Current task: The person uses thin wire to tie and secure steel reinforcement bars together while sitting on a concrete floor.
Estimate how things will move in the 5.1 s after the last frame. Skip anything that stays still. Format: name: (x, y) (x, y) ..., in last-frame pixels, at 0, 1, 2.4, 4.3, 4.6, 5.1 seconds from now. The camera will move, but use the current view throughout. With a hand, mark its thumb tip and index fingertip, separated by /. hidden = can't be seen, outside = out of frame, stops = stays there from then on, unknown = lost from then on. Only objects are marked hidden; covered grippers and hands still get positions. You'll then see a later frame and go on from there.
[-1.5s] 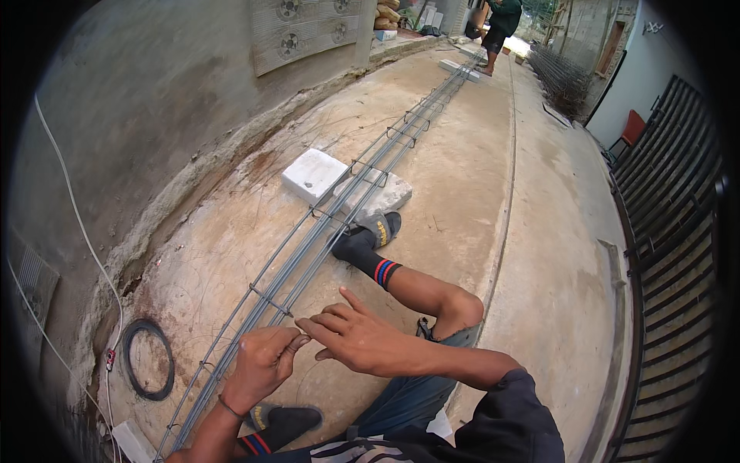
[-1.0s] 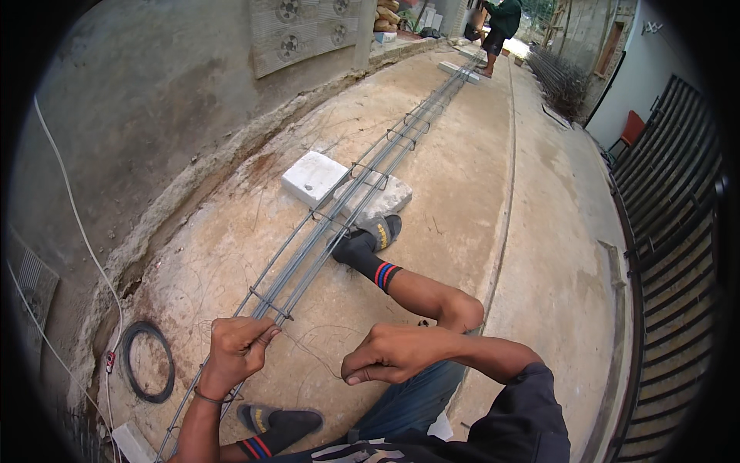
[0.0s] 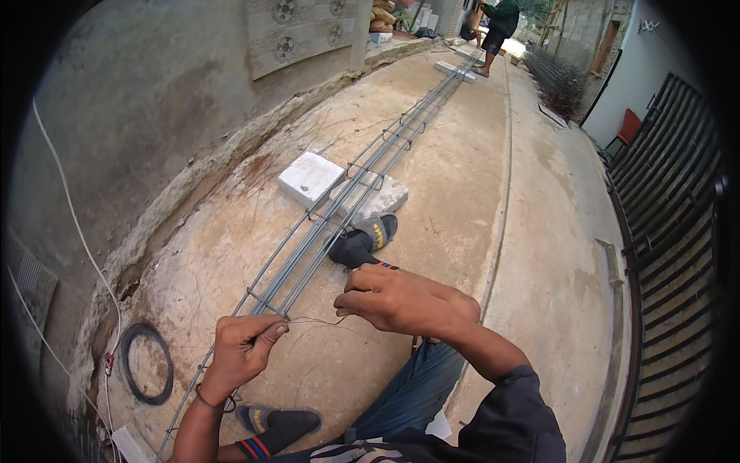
thin tie wire: (316, 321) (318, 319) (304, 304) (295, 382) (315, 300) (322, 312)
left hand: (281, 330)/(280, 327) (246, 361)/(242, 358) (236, 339)/(241, 343) (202, 355)/(202, 353) (248, 371)/(245, 365) (210, 355)/(212, 355)
right hand: (347, 315)/(339, 297) (365, 294)/(358, 289) (356, 317)/(344, 292) (380, 392)/(385, 384) (390, 249)/(382, 240) (388, 321)/(382, 315)

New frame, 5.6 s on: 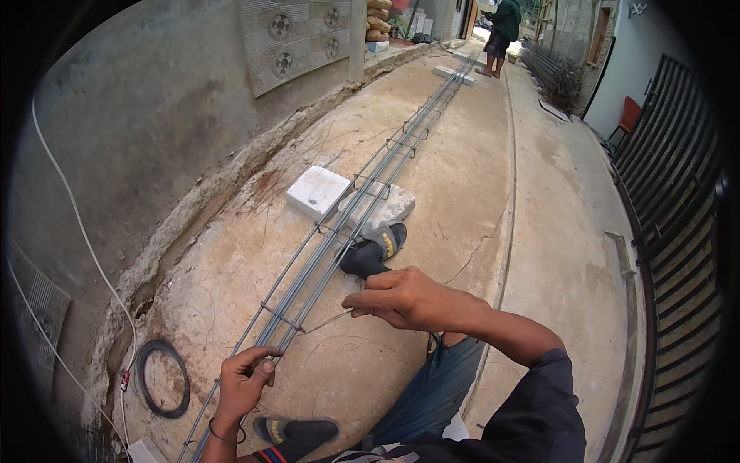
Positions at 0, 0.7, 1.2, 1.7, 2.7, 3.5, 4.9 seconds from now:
thin tie wire: (330, 321) (346, 305) (344, 304) (376, 318) (357, 355) (367, 341) (415, 283)
left hand: (272, 358)/(279, 362) (281, 404)/(278, 405) (259, 387)/(258, 388) (249, 379)/(248, 381) (219, 365)/(215, 368) (273, 421)/(270, 414) (279, 345)/(275, 344)
right hand: (366, 321)/(349, 306) (375, 284)/(372, 276) (382, 287)/(374, 280) (393, 271)/(381, 258) (411, 329)/(405, 330) (436, 288)/(432, 278) (498, 249)/(503, 243)

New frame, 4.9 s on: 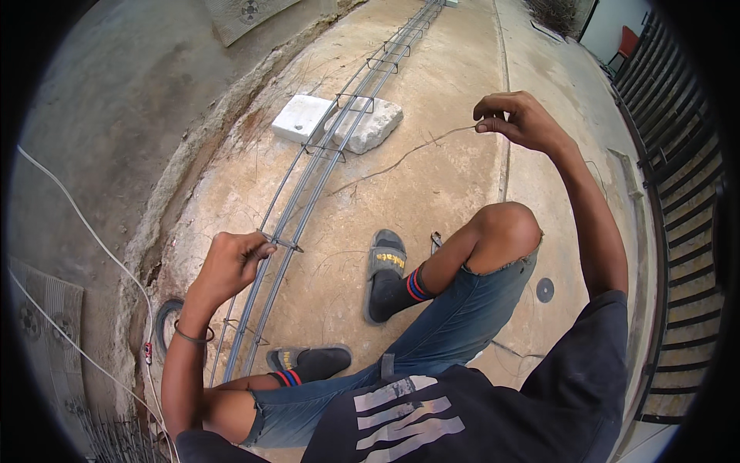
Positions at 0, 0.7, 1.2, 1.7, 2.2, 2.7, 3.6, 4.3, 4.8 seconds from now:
thin tie wire: (387, 169) (251, 105) (313, 54) outside outside outside (487, 13) (452, 32) (443, 34)
black-handled pincers: (436, 243) (442, 266) (460, 218) (546, 40) (522, 5) outside (491, 19) (462, 39) (462, 39)
left hand: (261, 261)/(259, 261) (198, 170)/(209, 173) (278, 72)/(281, 70) outside outside outside (461, 5)/(461, 7) (433, 36)/(434, 34) (392, 34)/(386, 37)
right hand: (476, 129)/(482, 124) (450, 295)/(453, 286) (464, 229)/(468, 225) (544, 8)/(545, 34) outside/(541, 4) outside (487, 19)/(494, 23) (442, 37)/(441, 41) (418, 38)/(417, 37)

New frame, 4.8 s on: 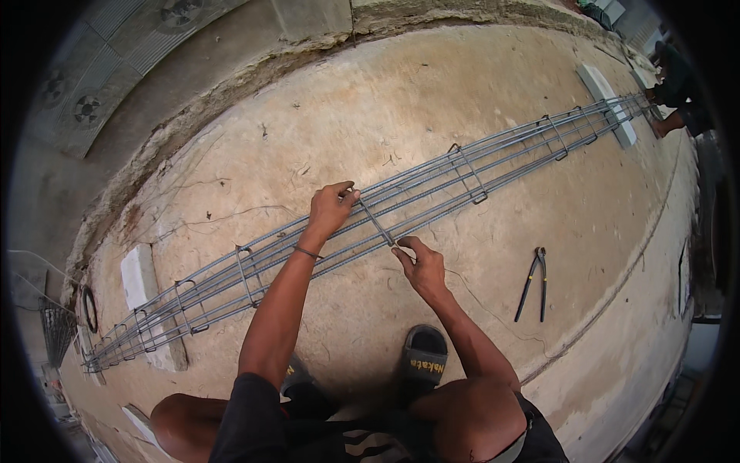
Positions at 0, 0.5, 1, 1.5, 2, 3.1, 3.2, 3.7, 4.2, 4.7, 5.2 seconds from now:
thin tie wire: (465, 284) (467, 286) (476, 322) (463, 295) (440, 295) (448, 305) (451, 305) (457, 306) (452, 306) (459, 316) (462, 322)
left hand: (358, 193)/(349, 185) (365, 187)/(362, 177) (374, 221)/(372, 209) (383, 216)/(383, 206) (377, 216)/(372, 193) (385, 221)/(386, 220) (388, 235)/(390, 231) (370, 275)/(382, 268) (386, 258)/(383, 247) (392, 242)/(387, 234) (397, 255)/(392, 234)
right hand: (396, 251)/(402, 244) (395, 247)/(400, 234) (430, 284)/(428, 276) (443, 251)/(438, 248) (405, 239)/(401, 239) (389, 246)/(395, 243) (391, 245)/(394, 242) (391, 249)/(393, 244) (392, 251)/(395, 249) (394, 251)/(397, 250) (399, 250)/(399, 247)

